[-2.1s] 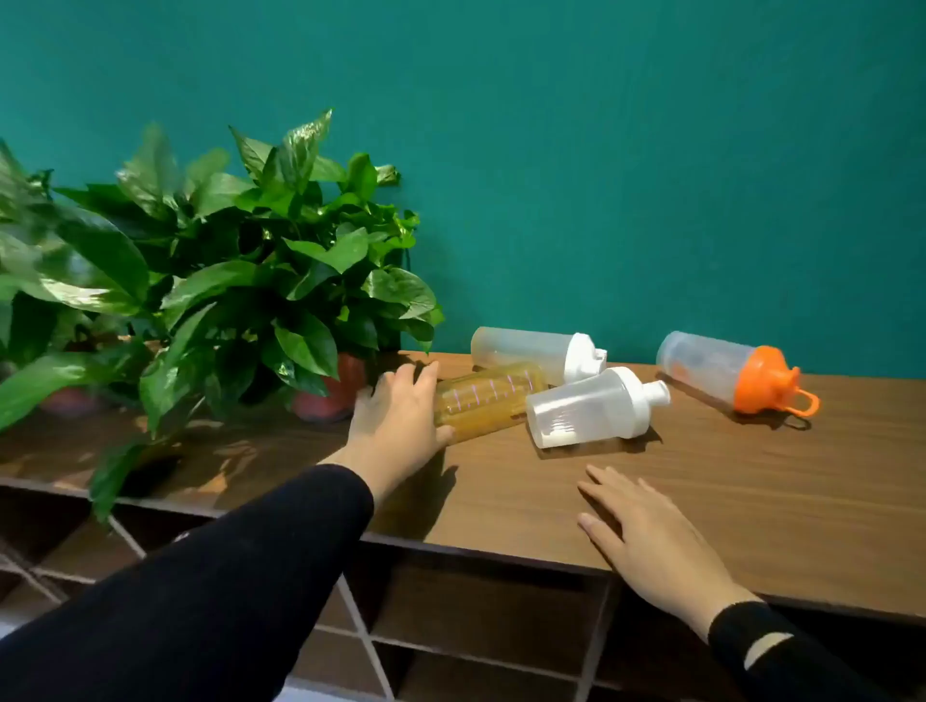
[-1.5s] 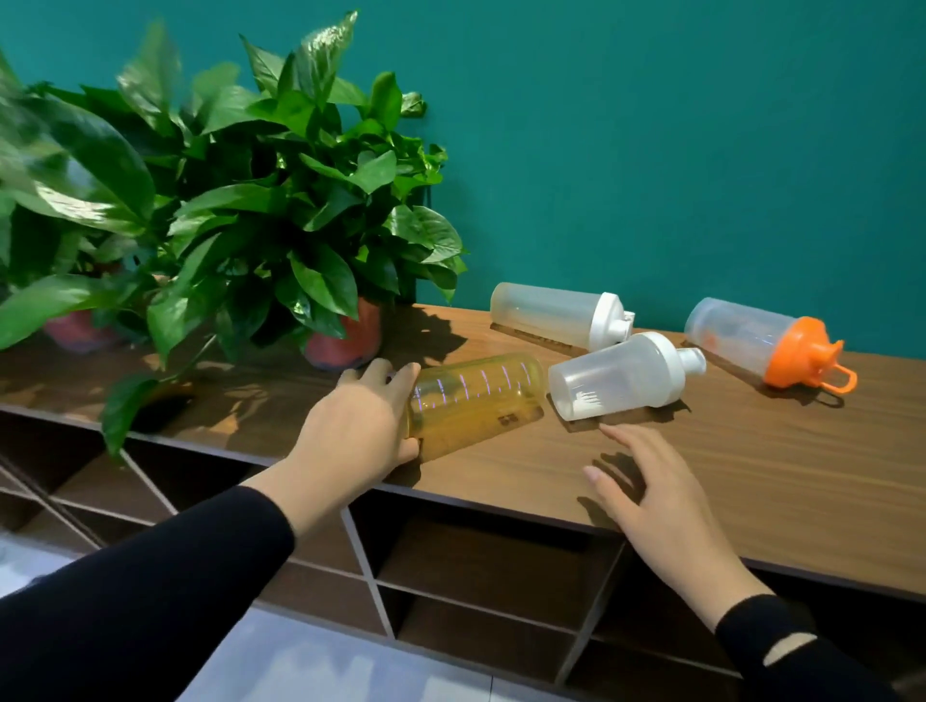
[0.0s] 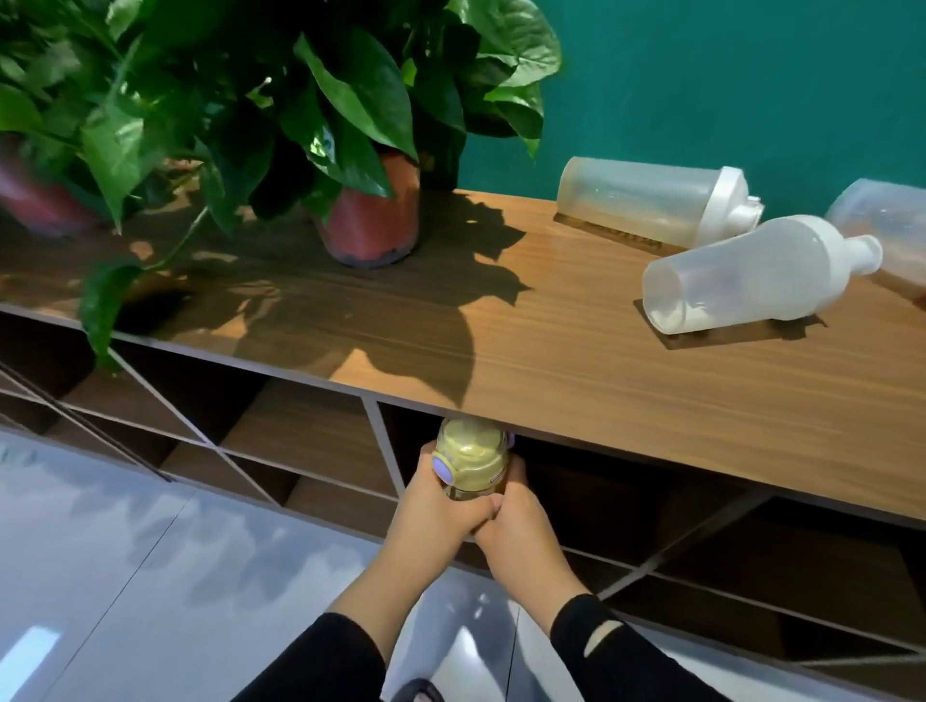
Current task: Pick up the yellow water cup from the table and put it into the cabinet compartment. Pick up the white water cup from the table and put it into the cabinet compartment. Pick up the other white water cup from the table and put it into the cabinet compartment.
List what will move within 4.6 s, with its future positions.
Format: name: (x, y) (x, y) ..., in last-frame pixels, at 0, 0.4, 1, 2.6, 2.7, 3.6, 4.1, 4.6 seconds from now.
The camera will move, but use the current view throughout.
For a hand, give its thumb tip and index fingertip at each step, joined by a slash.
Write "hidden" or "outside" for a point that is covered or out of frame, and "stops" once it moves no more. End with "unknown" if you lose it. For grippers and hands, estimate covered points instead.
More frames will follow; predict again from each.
white-lidded frosted shaker cup: (755, 278) (755, 278) (755, 278) hidden (613, 560) (589, 498) (597, 494) (597, 494)

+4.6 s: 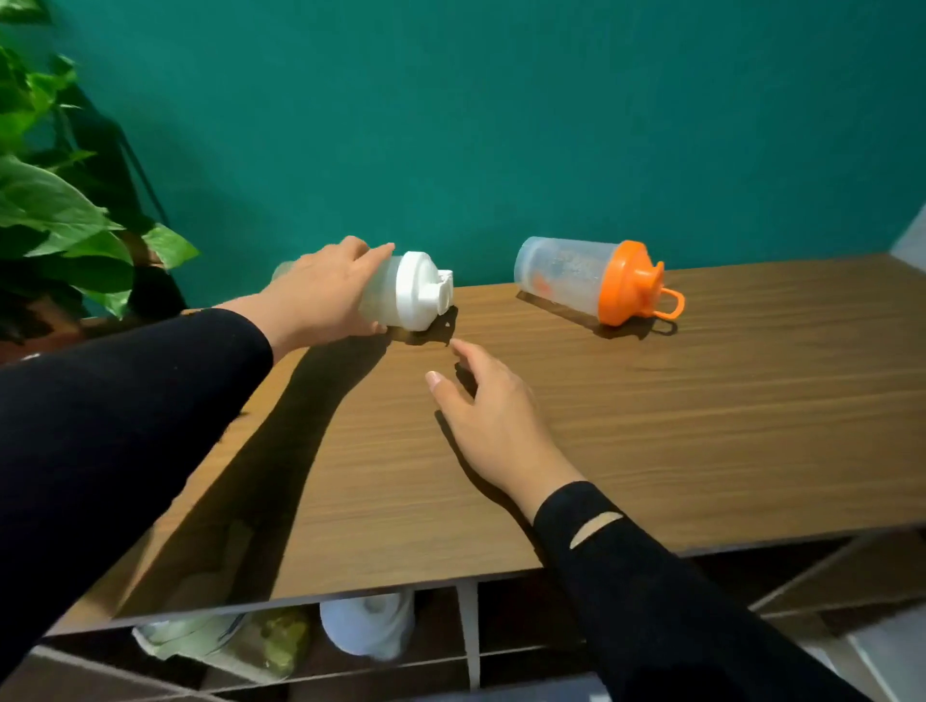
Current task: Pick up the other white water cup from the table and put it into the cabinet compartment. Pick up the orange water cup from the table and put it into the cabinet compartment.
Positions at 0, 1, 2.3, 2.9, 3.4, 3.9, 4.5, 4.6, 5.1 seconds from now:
tall white-lidded shaker cup: (370, 291) outside (549, 606) stops
orange-lidded shaker cup: (592, 279) (592, 279) (592, 279) (605, 281) (595, 282) (716, 399) (728, 699) (709, 665) (669, 573)
left hand: (388, 335)/(387, 248) outside/(598, 689) (595, 684)/(615, 632) (626, 259)/(594, 221) (618, 313)/(597, 250) (833, 515)/(650, 311) outside/(698, 641) outside/(686, 616) (690, 611)/(670, 610)
right hand: (433, 370)/(451, 329) outside/(622, 683) (655, 611)/(634, 638) (678, 311)/(633, 334) (688, 290)/(636, 309) outside/(788, 339) (807, 672)/(791, 628) (776, 635)/(768, 602) (708, 545)/(703, 536)

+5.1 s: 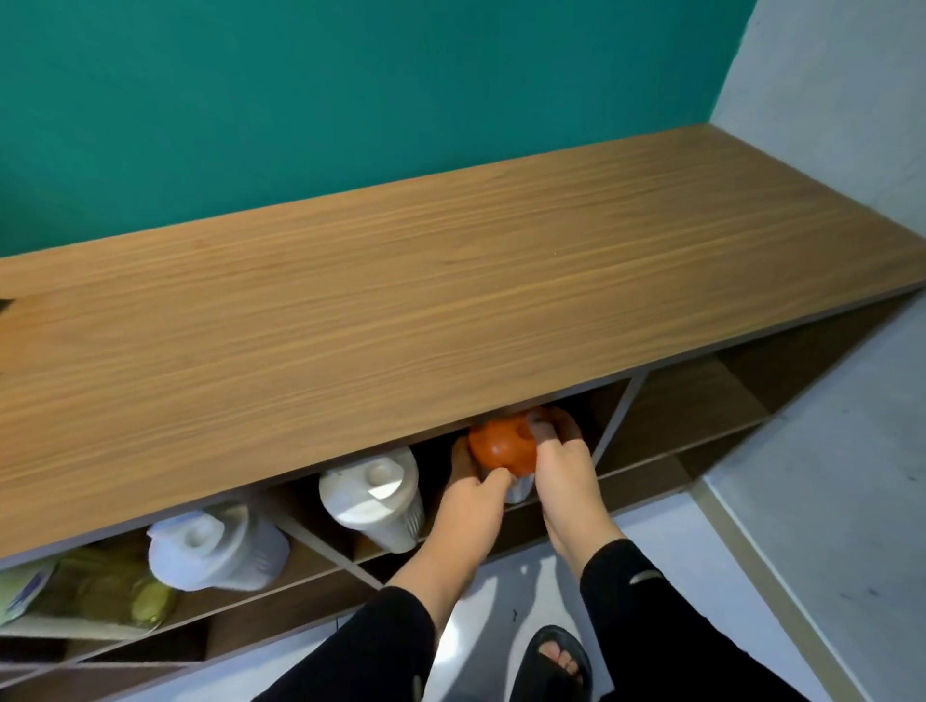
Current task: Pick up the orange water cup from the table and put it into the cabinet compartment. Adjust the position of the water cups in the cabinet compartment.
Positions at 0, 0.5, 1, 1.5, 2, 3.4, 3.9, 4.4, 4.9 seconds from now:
tall white-lidded shaker cup: (375, 499) (375, 499) (375, 499) (370, 500) (381, 489) (394, 481) stops
left hand: (511, 479)/(504, 483) (507, 499)/(498, 485) (486, 544)/(481, 510) (389, 577)/(352, 516) (385, 545)/(383, 524) (196, 620)/(202, 556) (185, 613)/(196, 581) (71, 653)/(49, 602) (63, 652)/(38, 601)
right hand: (526, 419)/(538, 414) (567, 407)/(557, 420) (533, 493)/(508, 514) (415, 519)/(401, 482) (421, 518)/(414, 480) (236, 600)/(254, 562) (229, 634)/(251, 597) (96, 645)/(108, 613) (102, 631)/(111, 559)

